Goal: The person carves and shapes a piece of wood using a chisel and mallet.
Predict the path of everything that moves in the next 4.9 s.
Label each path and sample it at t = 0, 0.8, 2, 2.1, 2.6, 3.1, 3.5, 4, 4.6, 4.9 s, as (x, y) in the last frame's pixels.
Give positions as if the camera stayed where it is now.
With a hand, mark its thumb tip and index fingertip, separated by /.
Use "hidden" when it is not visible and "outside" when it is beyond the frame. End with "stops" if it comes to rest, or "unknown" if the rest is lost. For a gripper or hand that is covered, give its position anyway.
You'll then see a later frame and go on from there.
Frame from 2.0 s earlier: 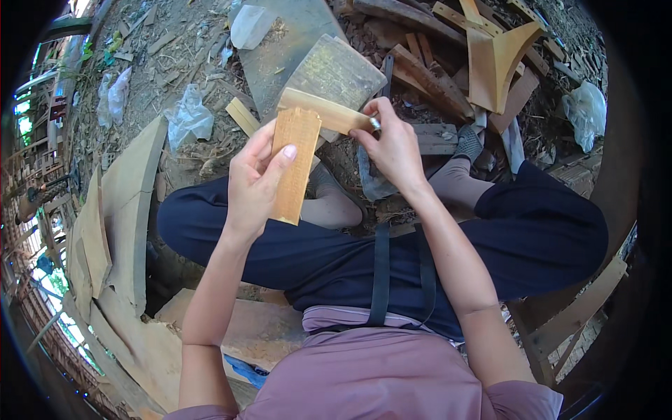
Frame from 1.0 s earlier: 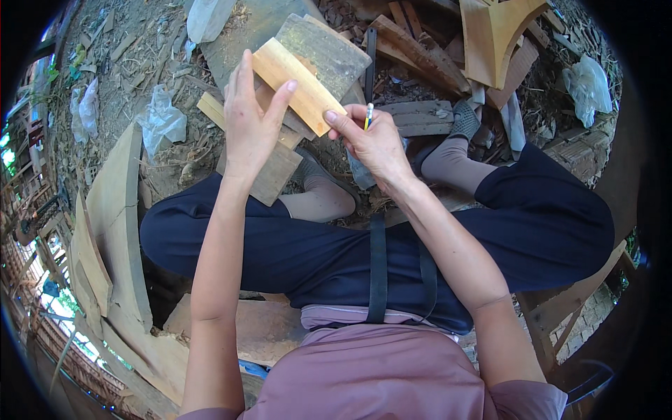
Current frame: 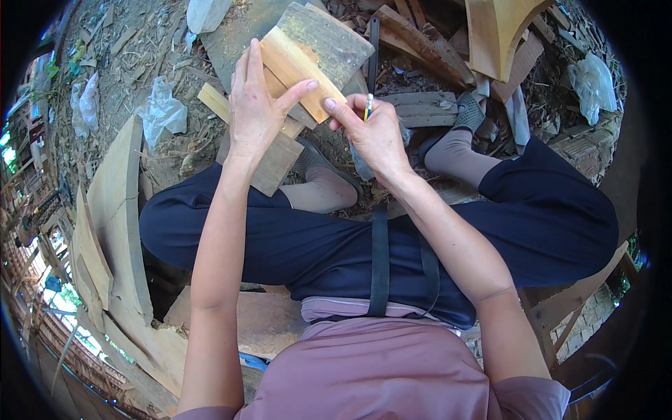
yellow and black pencil: (368, 108) (366, 108) (364, 104) (366, 104) (369, 42) (373, 93) (375, 92) (376, 90) (348, 24) (348, 26)
right hand: (328, 103)/(335, 126) (329, 104)/(336, 121) (330, 101)/(338, 113) (333, 100)/(339, 115) (365, 21)/(347, 45) (342, 104)/(353, 92) (347, 100)/(350, 89) (355, 103)/(355, 84) (338, 17)/(327, 25) (336, 20)/(328, 25)

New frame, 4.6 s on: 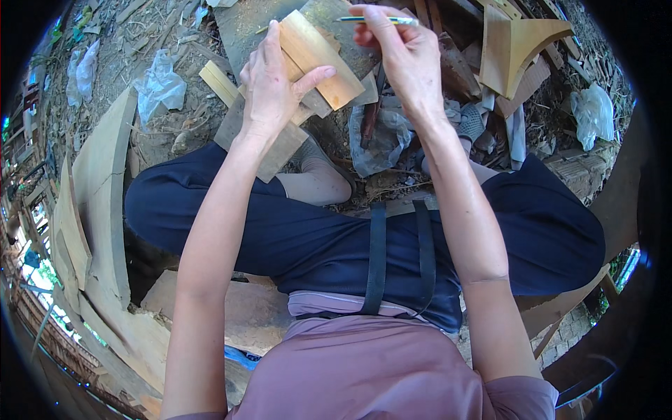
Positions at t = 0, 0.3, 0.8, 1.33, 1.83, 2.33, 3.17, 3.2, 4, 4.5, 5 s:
wood piece with jagged end: (294, 70) (295, 70) (293, 70) (294, 71) (297, 71) (295, 69) (294, 65) (295, 65) (299, 73) (303, 75) (304, 60)
smooth rectangular wood slat: (320, 60) (320, 60) (320, 60) (318, 60) (321, 61) (320, 61) (318, 61) (320, 63) (434, 31) stops
yellow and black pencil: (376, 20) (374, 22) (366, 24) (345, 19) (361, 30) (347, 15) (368, 75) (368, 78) (452, 50) (451, 56) (446, 57)
left hand: (334, 75)/(271, 22) (334, 75)/(273, 22) (333, 75)/(271, 22) (332, 77)/(271, 23) (336, 76)/(273, 23) (332, 72)/(272, 21) (332, 66)/(269, 17) (334, 65)/(269, 17) (300, 80)/(309, 68) (301, 80)/(311, 72) (313, 67)/(306, 61)
right hand: (368, 11)/(353, 17) (365, 14)/(353, 18) (356, 21)/(349, 18) (334, 14)/(336, 14) (352, 30)/(351, 30) (339, 17)/(338, 14) (359, 78)/(371, 88) (349, 82)/(367, 93) (442, 53)/(441, 56) (439, 59)/(434, 61) (438, 56)/(432, 64)

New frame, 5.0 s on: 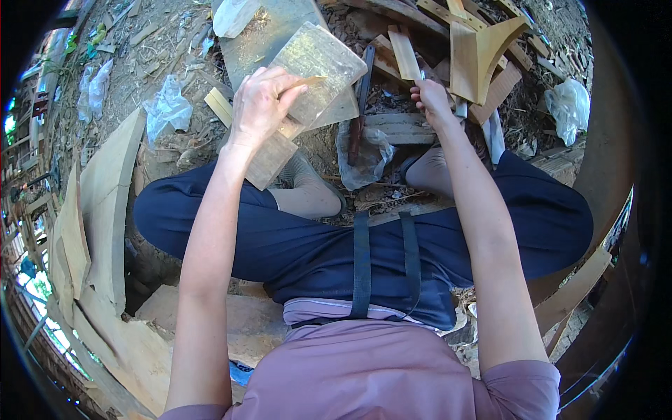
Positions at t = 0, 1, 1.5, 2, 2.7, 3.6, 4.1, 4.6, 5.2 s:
wood piece with jagged end: (294, 83) (292, 75) (298, 57) (303, 49) (296, 53) (292, 56) stops
small hand saw with reddish handle: (360, 103) (360, 103) (363, 94) (379, 27) (358, 39) (355, 29) (358, 29) (348, 23) (344, 21)
left hand: (302, 88)/(296, 84) (301, 76)/(294, 54) (300, 61)/(290, 42) (305, 47)/(297, 32) (303, 46)/(272, 27) (308, 22)/(304, 34) (309, 22)/(305, 34) stops
right hand: (414, 77)/(410, 85) (402, 93)/(408, 87) (359, 124)/(370, 113) (398, 64)/(406, 49) (379, 82)/(388, 80) (382, 83)/(388, 81) (387, 90)/(391, 85) (385, 86)/(393, 86) (375, 77)/(379, 76)

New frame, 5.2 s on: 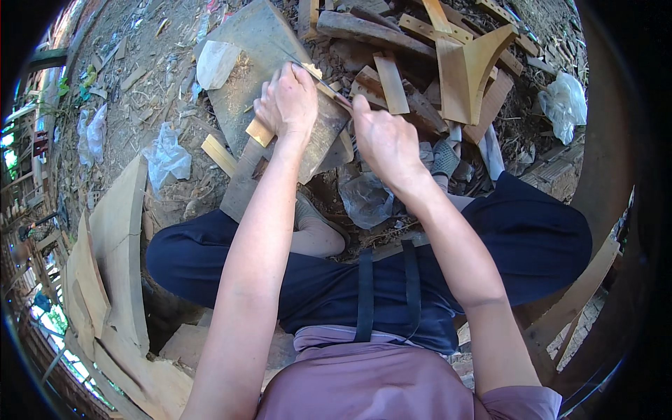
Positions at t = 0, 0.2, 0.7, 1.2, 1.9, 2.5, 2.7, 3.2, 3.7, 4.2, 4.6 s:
small hand saw with reddish handle: (320, 84) (321, 88) (326, 88) (318, 80) (330, 46) (320, 82) (319, 81) (324, 83) (320, 84) (324, 86) (314, 76)
right hand: (364, 119)/(367, 117) (363, 119)/(366, 116) (375, 124)/(377, 122) (359, 111)/(363, 109) (374, 94)/(379, 97) (374, 123)/(377, 122) (374, 123)/(376, 123) (375, 120)/(379, 121) (370, 126)/(372, 124) (373, 120)/(375, 116) (350, 103)/(351, 101)

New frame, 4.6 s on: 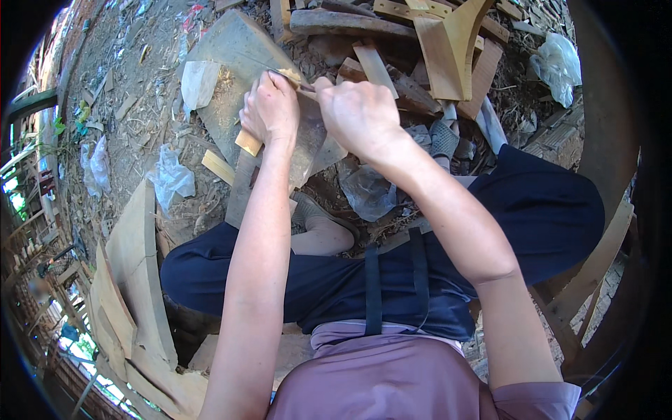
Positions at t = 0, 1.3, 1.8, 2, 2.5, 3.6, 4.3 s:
small hand saw with reddish handle: (290, 81) (308, 92) (300, 94) (312, 96) (289, 71) (313, 95) (296, 75)
left hand: (272, 75)/(271, 85) (273, 75)/(273, 82) (273, 73)/(272, 80) (273, 74)/(271, 81) (283, 74)/(282, 80) (285, 74)/(281, 78) (281, 72)/(280, 70)
right hand: (330, 101)/(332, 98) (352, 116)/(358, 116) (349, 125)/(355, 123) (354, 117)/(361, 115) (334, 103)/(346, 101) (362, 129)/(365, 128) (341, 111)/(351, 115)

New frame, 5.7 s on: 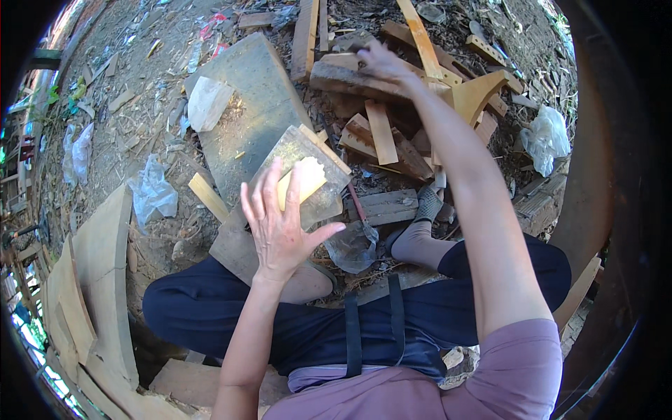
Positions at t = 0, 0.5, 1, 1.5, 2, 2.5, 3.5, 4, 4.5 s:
wood piece with jagged end: (299, 183) (296, 171) (296, 162) (297, 164) (293, 167) (296, 167) (284, 185) stops
chisel with wooden handle: (357, 50) (444, 71) (370, 131) (327, 124) (313, 129) (317, 121) (245, 82) (260, 113) (262, 118)
left hand: (339, 220)/(298, 168) (310, 207)/(281, 154) (302, 177)/(289, 147) (305, 177)/(289, 148) (303, 175)/(289, 147) (308, 175)/(292, 149) (331, 95)/(302, 25) (313, 109)/(285, 41) (319, 113)/(290, 45)
right hand: (357, 52)/(365, 47) outside (317, 51)/(325, 57) (265, 53)/(293, 65) (275, 16)/(295, 53) outside/(306, 38) (175, 136)/(222, 58) (459, 150)/(461, 150) (392, 127)/(395, 106)

